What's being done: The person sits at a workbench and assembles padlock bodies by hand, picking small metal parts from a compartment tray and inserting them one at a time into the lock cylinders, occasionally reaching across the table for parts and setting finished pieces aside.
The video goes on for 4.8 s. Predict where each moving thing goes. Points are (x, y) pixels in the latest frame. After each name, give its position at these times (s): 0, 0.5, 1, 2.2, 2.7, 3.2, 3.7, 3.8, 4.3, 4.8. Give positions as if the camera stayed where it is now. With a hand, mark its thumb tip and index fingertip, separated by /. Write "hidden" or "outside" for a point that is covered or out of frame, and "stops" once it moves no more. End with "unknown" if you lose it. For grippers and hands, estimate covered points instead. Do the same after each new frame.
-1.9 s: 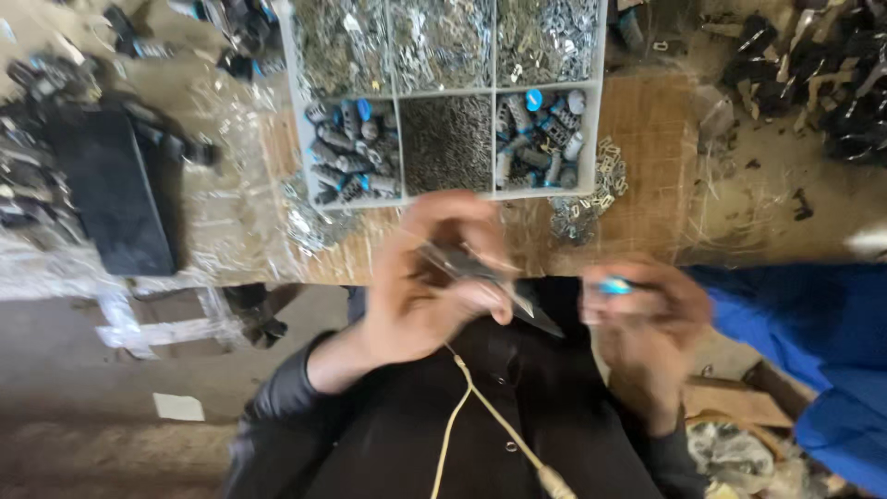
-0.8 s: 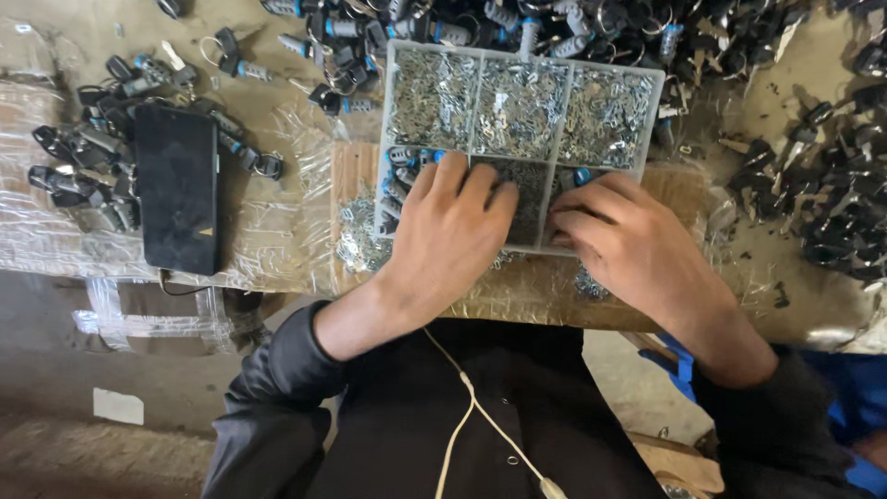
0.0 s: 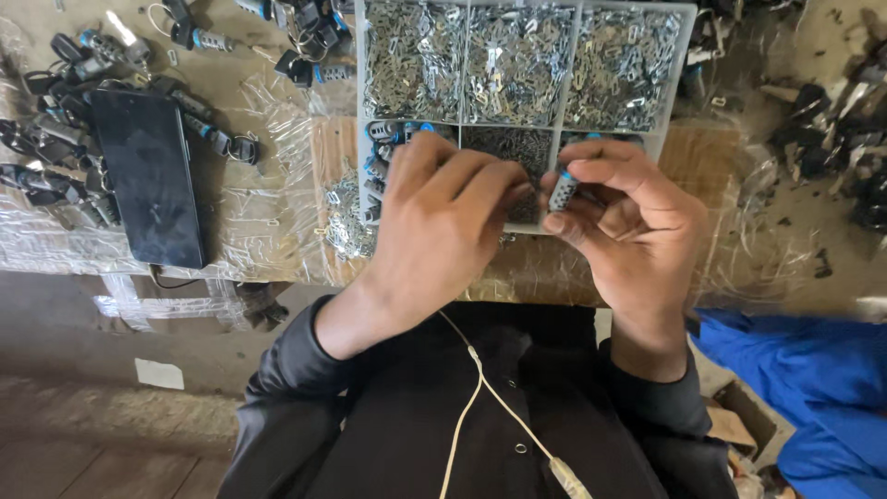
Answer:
left hand: (515, 193)/(521, 169) (532, 210)/(536, 191) (540, 205)/(535, 184) (518, 183)/(513, 165) (539, 194)/(538, 179) (531, 192)/(528, 165) (539, 189)/(528, 177) (542, 193)/(530, 181) (517, 178)/(523, 158) (534, 195)/(539, 180)
right hand: (546, 217)/(574, 173) (541, 213)/(571, 189) (545, 214)/(577, 185) (557, 208)/(594, 166) (559, 206)/(593, 175) (546, 208)/(583, 170) (541, 207)/(583, 175) (541, 207)/(581, 181) (550, 208)/(595, 171) (548, 211)/(585, 180)

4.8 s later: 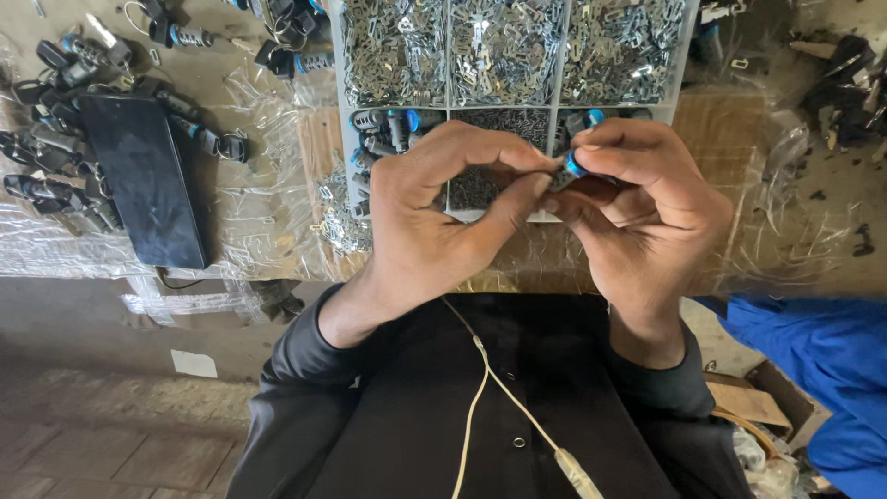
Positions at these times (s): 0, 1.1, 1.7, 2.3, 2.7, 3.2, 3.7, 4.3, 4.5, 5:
grey lock cylinder with blue cap: (570, 169) (573, 162) (570, 168) (555, 190) (570, 161) (557, 176) (571, 158) (661, 310) (641, 328) (625, 335)
left hand: (530, 180)/(533, 163) (531, 160)/(519, 127) (522, 167)/(516, 139) (527, 196)/(515, 169) (505, 157)/(507, 138) (523, 191)/(512, 177) (493, 170)/(511, 140) (587, 239)/(601, 225) (855, 61)/outside outside
right hand: (548, 196)/(586, 160) (551, 182)/(590, 152) (546, 195)/(592, 161) (546, 196)/(566, 183) (547, 190)/(588, 147) (538, 188)/(574, 166) (550, 191)/(587, 148) (637, 321)/(682, 304) (623, 341)/(661, 323) (604, 344)/(641, 327)

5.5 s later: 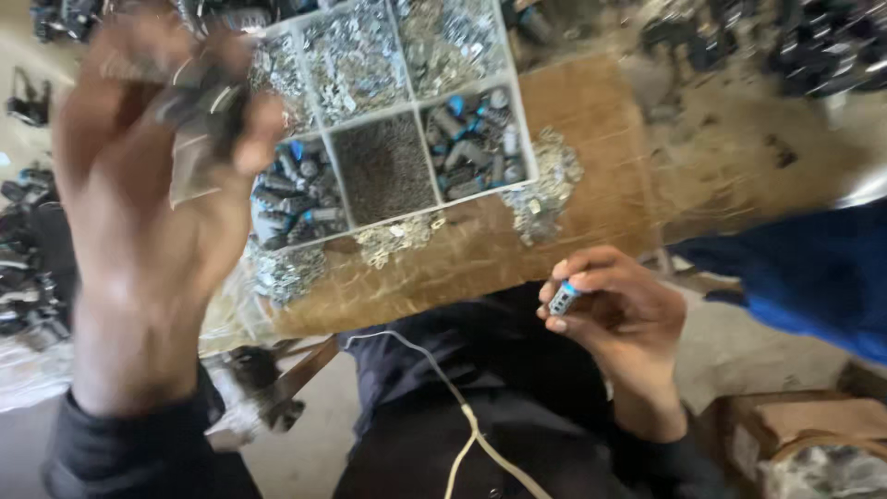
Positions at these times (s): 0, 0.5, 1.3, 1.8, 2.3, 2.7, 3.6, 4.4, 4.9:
grey lock cylinder with blue cap: (563, 298) (521, 299) (703, 251) (654, 223) (605, 303) (455, 333) (449, 335) (474, 335) (454, 349)
pair of black-headed keys on a ring: (201, 118) (344, 339) (582, 263) (576, 230) stops
left hand: (205, 92)/(224, 82) (320, 341)/(320, 323) (567, 298)/(577, 274) (514, 291)/(533, 252) (433, 331)/(447, 298) (360, 320)/(334, 281) (379, 334)/(359, 291) (439, 347)/(436, 319) (418, 338)/(404, 322)
right hand: (549, 316)/(573, 284) (520, 327)/(529, 286) (675, 286)/(737, 245) (625, 254)/(676, 218) (598, 335)/(623, 274) (463, 356)/(454, 311) (448, 359)/(446, 314) (483, 356)/(476, 319) (462, 364)/(451, 322)

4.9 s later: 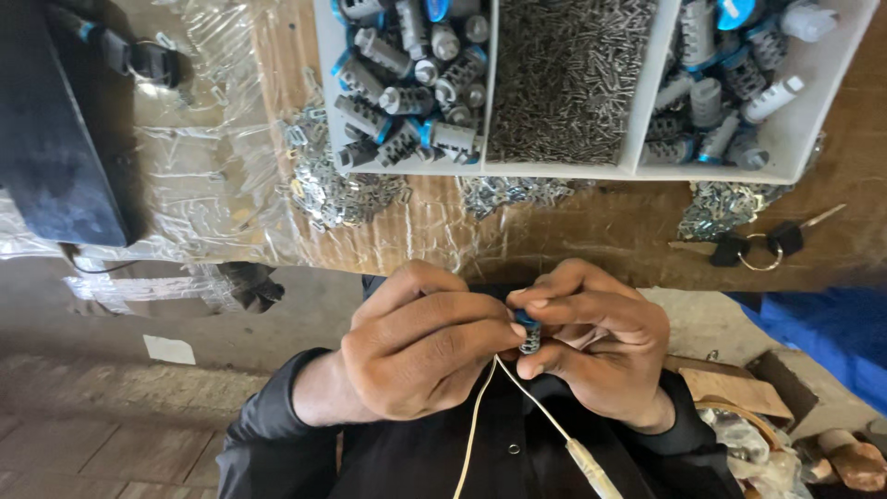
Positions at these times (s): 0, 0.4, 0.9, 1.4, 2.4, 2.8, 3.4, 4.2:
grey lock cylinder with blue cap: (528, 333) (502, 374) (542, 344) (535, 346) (609, 337) (588, 328) (537, 367) (609, 333)
left hand: (510, 328)/(516, 318) (506, 387)/(505, 336) (551, 345)/(550, 316) (546, 344)/(532, 321) (519, 289)/(531, 281) (551, 315)/(552, 308) (515, 357)/(545, 336) (542, 329)/(564, 313)
right hand: (531, 349)/(535, 301) (515, 388)/(504, 351) (546, 357)/(547, 323) (541, 360)/(539, 327) (600, 355)/(618, 311) (573, 347)/(598, 298) (537, 381)/(539, 336) (604, 352)/(624, 303)

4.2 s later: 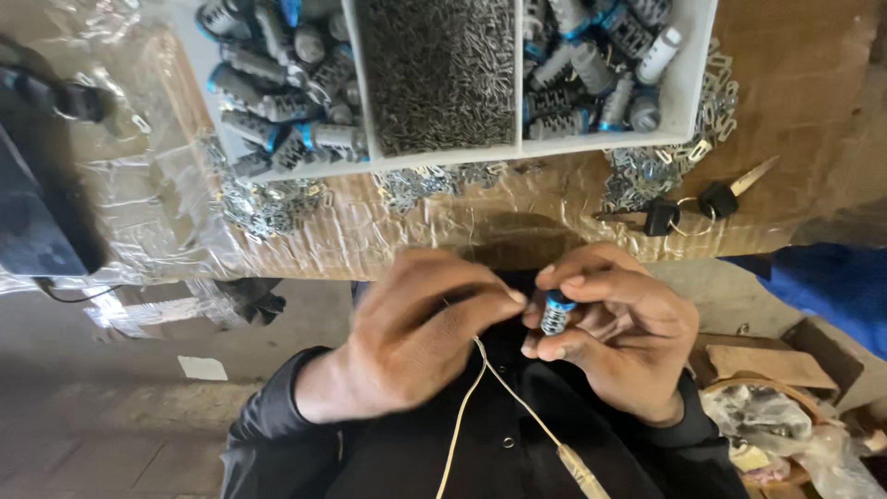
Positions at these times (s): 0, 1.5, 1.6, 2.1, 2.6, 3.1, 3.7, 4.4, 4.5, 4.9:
grey lock cylinder with blue cap: (556, 313) (610, 337) (581, 322) (505, 311) (515, 332) (543, 317) (566, 338) (623, 329) (604, 331) (544, 307)
left hand: (487, 316)/(496, 298) (519, 280)/(530, 266) (490, 284)/(502, 275) (469, 313)/(453, 304) (485, 337)/(483, 266) (494, 339)/(495, 333) (520, 307)/(535, 272) (517, 314)/(537, 291) (505, 308)/(516, 286) (512, 322)/(525, 322)
right hand: (554, 333)/(566, 281) (607, 358)/(622, 318) (577, 342)/(594, 297) (503, 337)/(514, 285) (520, 363)/(520, 316) (540, 349)/(552, 294) (555, 368)/(570, 313) (610, 360)/(636, 324) (591, 351)/(615, 307) (539, 342)/(550, 291)

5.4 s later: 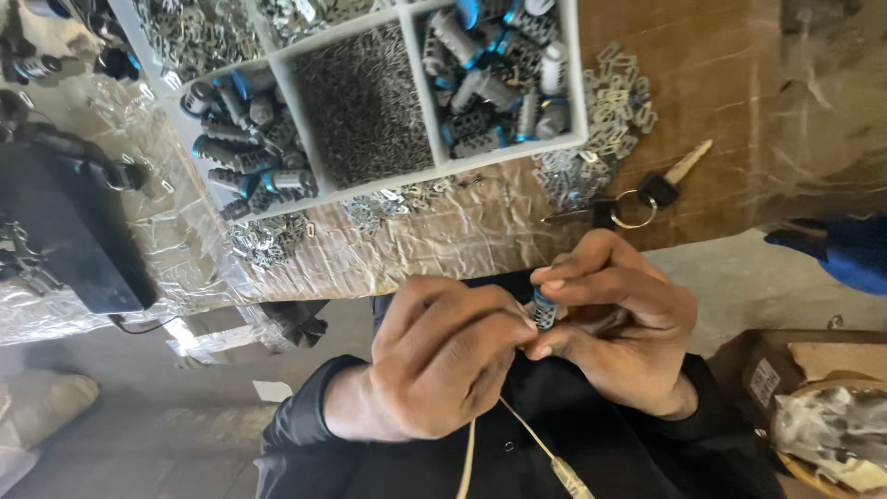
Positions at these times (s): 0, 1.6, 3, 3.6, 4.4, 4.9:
grey lock cylinder with blue cap: hidden hidden (411, 62) (410, 96) (427, 56) (413, 70)
left hand: (517, 327)/(517, 324) outside (387, 107)/(347, 80) (377, 113)/(338, 85) (389, 95)/(344, 57) (354, 110)/(307, 78)
right hand: (548, 346)/(552, 295) (477, 108)/(484, 58) (421, 96)/(415, 5) (420, 108)/(416, 64) (442, 83)/outside (420, 92)/(402, 20)

